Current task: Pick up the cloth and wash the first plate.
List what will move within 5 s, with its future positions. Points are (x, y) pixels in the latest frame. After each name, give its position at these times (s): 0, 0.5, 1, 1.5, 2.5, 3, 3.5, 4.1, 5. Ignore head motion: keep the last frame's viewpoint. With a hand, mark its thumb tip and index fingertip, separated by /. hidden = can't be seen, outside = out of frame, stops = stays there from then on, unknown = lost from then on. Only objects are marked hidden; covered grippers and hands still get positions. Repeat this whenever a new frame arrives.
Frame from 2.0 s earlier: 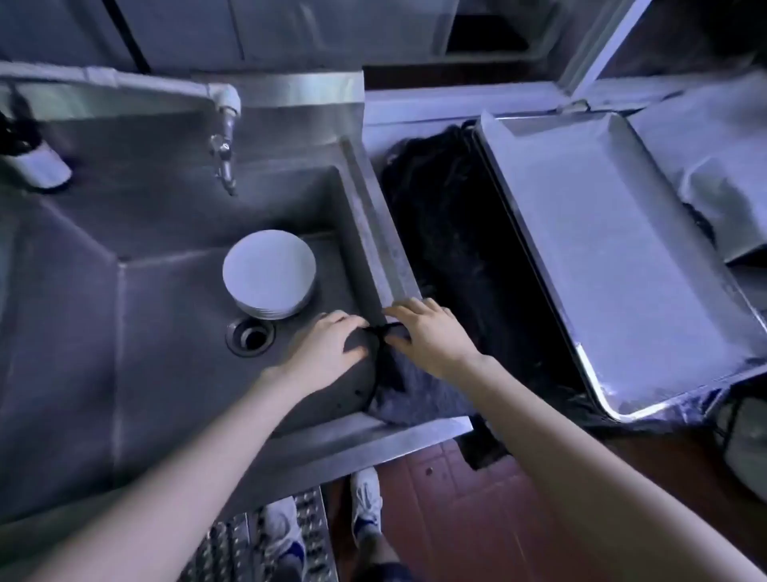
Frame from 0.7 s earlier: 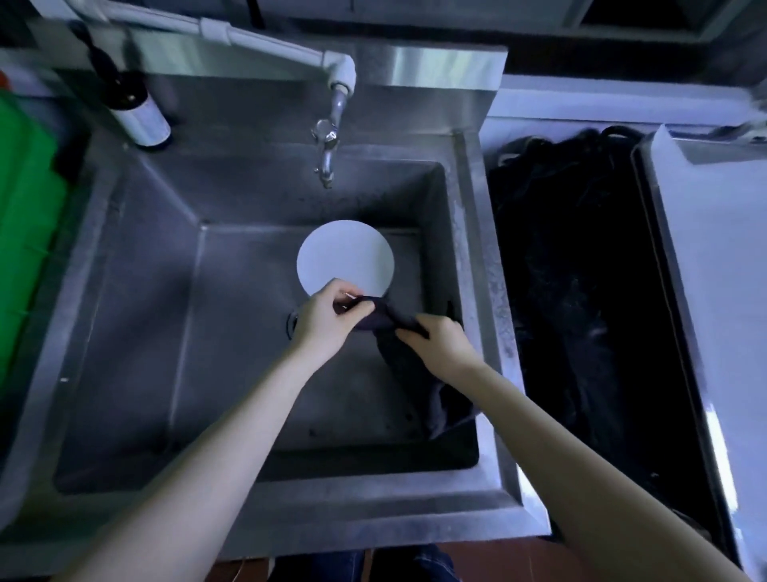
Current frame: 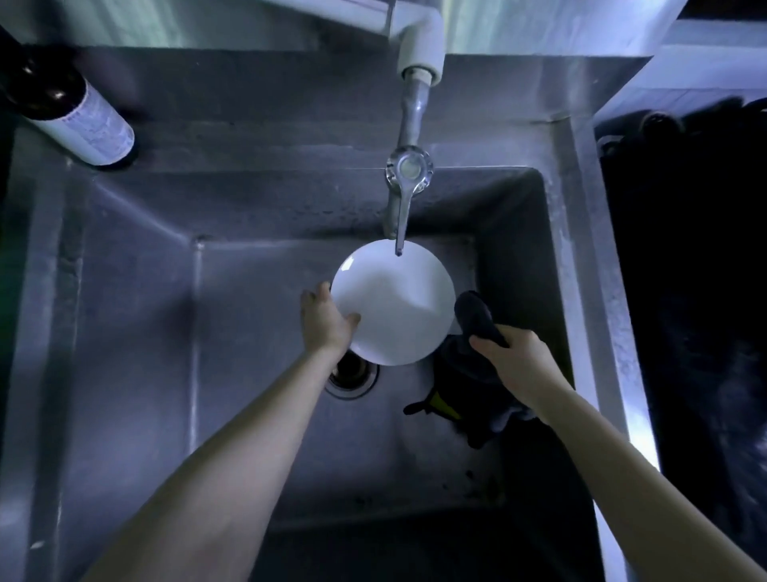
yellow and dark gray cloth: (470, 378) (463, 371) (472, 386) (492, 435) hidden hidden hidden hidden hidden
round white plate: (393, 301) (392, 305) (391, 309) (328, 362) hidden hidden hidden hidden hidden
left hand: (354, 318)/(331, 292) (353, 323)/(330, 304) (352, 333)/(333, 309) (268, 361)/(273, 349) unknown
right hand: (473, 336)/(473, 349) (464, 328)/(465, 343) (475, 339)/(472, 351) (492, 388)/(506, 432) unknown

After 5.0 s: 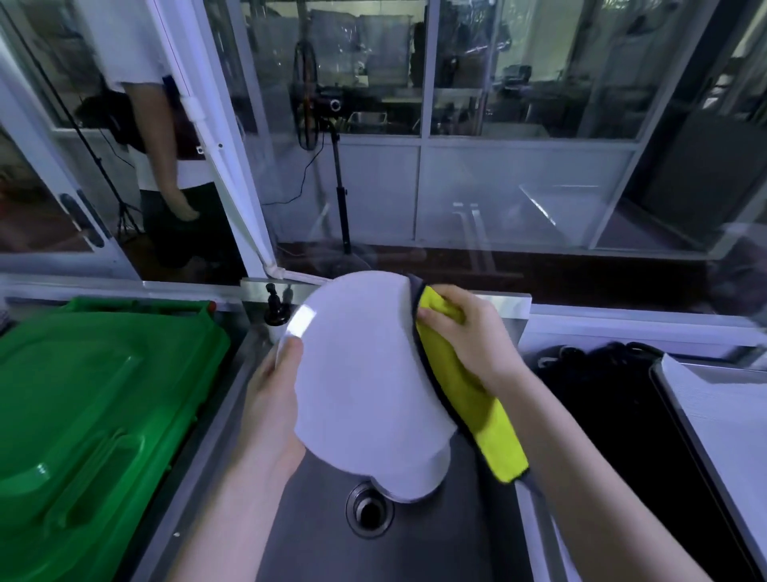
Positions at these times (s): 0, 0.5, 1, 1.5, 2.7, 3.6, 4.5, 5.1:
yellow and dark gray cloth: (465, 384) (453, 353) (433, 440) (487, 438) (472, 372) (462, 434) (494, 442) (471, 435)
round white plate: (374, 372) (382, 378) (387, 358) (397, 344) (400, 387) (398, 362) (406, 397) (404, 374)
left hand: (293, 332)/(314, 317) (316, 317)/(335, 305) (318, 336)/(339, 324) (342, 349)/(344, 329) (358, 335)/(369, 324) (348, 372)/(345, 357) (368, 346)/(377, 328) (345, 338)/(351, 326)
right hand: (417, 310)/(418, 295) (408, 303)/(416, 292) (452, 342)/(447, 338) (462, 312)/(456, 314) (443, 319)/(445, 309) (470, 335)/(476, 362) (442, 329)/(448, 326) (459, 330)/(462, 335)

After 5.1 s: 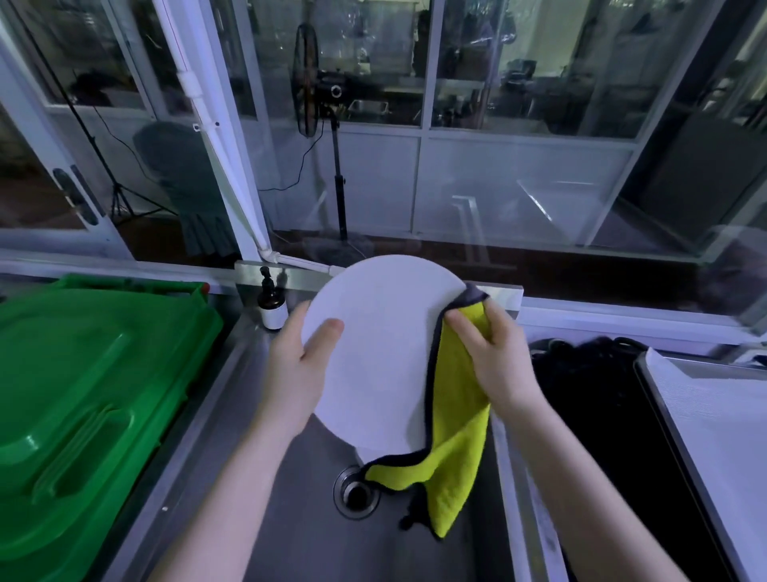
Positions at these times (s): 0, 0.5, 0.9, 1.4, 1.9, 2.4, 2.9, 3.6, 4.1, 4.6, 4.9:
yellow and dark gray cloth: (455, 414) (456, 391) (453, 404) (462, 383) (449, 388) (444, 404) (418, 405) (388, 399) (387, 386) (380, 387) (385, 423)
round white plate: (393, 354) (387, 354) (387, 349) (381, 372) (373, 374) (363, 401) (369, 353) (376, 357) (374, 358) (361, 355) (363, 377)
left hand: (336, 317)/(342, 305) (331, 311)/(343, 297) (339, 312)/(332, 297) (354, 311)/(358, 301) (365, 310)/(369, 300) (387, 335)/(382, 317) (326, 302)/(329, 313) (338, 328)/(346, 297) (325, 335)/(316, 292) (330, 333)/(312, 282) (343, 368)/(319, 298)
right hand: (448, 313)/(451, 318) (446, 328)/(443, 315) (450, 303)/(450, 321) (414, 304)/(425, 311) (406, 309)/(413, 307) (398, 332)/(402, 330) (431, 354)/(421, 348) (367, 356)/(360, 326) (347, 361)/(339, 323) (346, 361)/(337, 316) (353, 334)/(345, 306)

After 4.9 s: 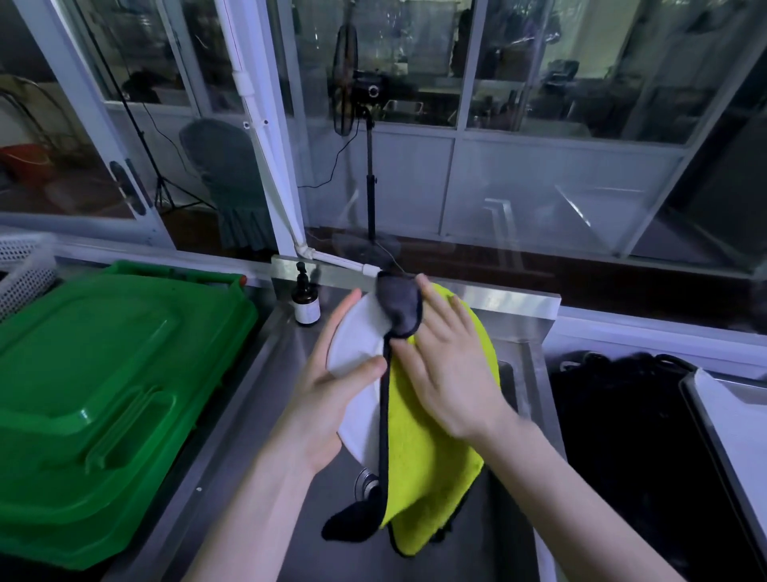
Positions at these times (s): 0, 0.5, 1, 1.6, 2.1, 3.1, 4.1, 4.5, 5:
yellow and dark gray cloth: (425, 426) (421, 424) (435, 450) (426, 403) (387, 421) (402, 420) (431, 462) (474, 465) (553, 563)
round white plate: (405, 378) (397, 378) (370, 350) (364, 321) (386, 337) (374, 334) (386, 347) (397, 337) (455, 360)
left hand: (386, 368)/(365, 297) (374, 380)/(360, 295) (337, 352)/(308, 289) (326, 305)/(313, 276) (320, 317)/(365, 323) (317, 307)/(332, 282) (324, 312)/(340, 283) (341, 298)/(352, 279) (387, 316)/(401, 303)
right hand: (397, 335)/(388, 306) (399, 347)/(388, 318) (440, 357)/(440, 311) (424, 386)/(418, 340) (352, 395)/(341, 356) (379, 377)/(364, 335) (454, 361)/(454, 319) (493, 427)/(485, 395) (531, 404)/(522, 378)

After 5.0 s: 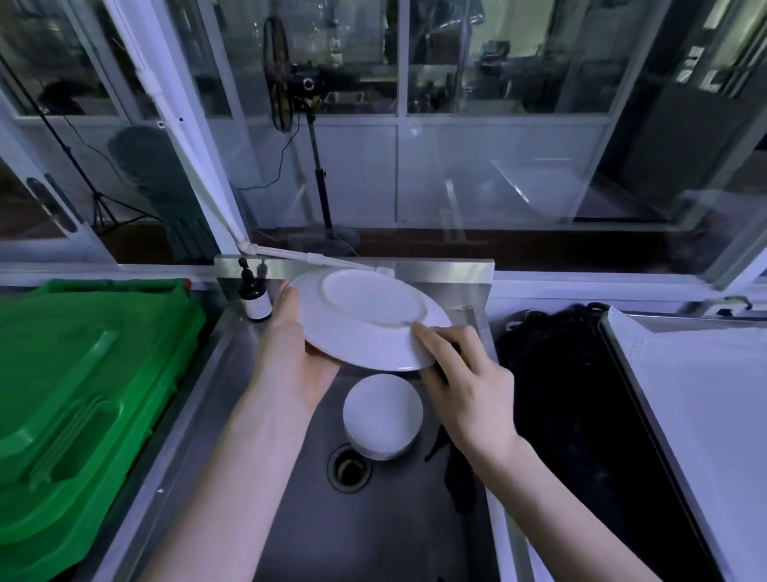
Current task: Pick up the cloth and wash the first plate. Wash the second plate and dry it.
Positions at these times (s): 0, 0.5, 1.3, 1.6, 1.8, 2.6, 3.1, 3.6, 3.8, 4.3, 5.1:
yellow and dark gray cloth: (459, 474) (584, 490) outside outside outside outside (631, 540) (474, 468) (482, 446) (488, 457) (473, 443)
round white plate: (369, 318) (520, 345) outside outside outside outside stops
left hand: (302, 287)/(319, 275) (461, 328)/(451, 292) (720, 434)/(725, 420) outside (746, 476)/(754, 449) (728, 468)/(724, 439) (480, 410)/(480, 392) (367, 420)/(356, 396) (366, 421)/(354, 394) (353, 421)/(342, 409) (343, 393)/(341, 382)
right hand: (437, 347)/(425, 324) (602, 360)/(607, 395) outside outside outside outside (558, 412)/(550, 388) (405, 400)/(409, 379) (401, 404)/(410, 383) (407, 417)/(420, 401) (424, 391)/(428, 385)

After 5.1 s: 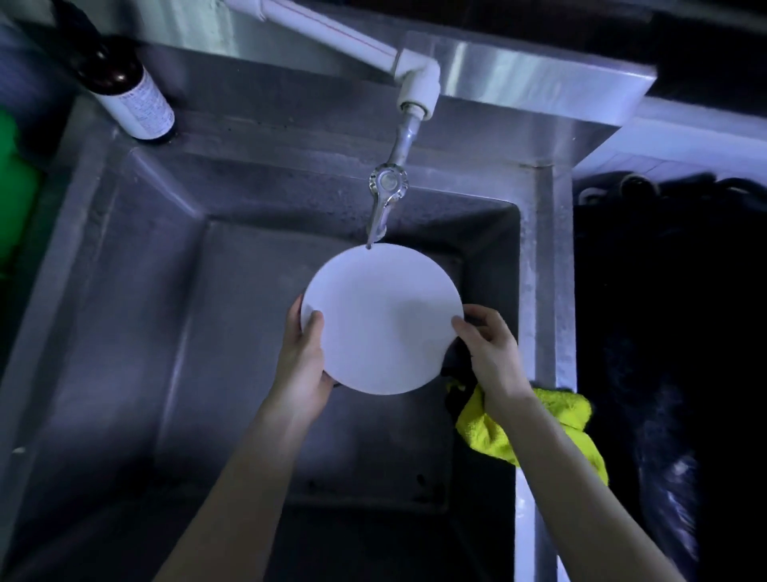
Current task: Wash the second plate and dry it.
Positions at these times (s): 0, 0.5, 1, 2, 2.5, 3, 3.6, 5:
yellow and dark gray cloth: (521, 422) outside outside outside outside outside outside outside
round white plate: (382, 318) (463, 416) (693, 495) outside hidden hidden hidden (583, 464)
left hand: (319, 306)/(316, 284) (357, 414)/(368, 360) unknown
right hand: (454, 320)/(460, 307) (753, 476)/(761, 344) outside unknown

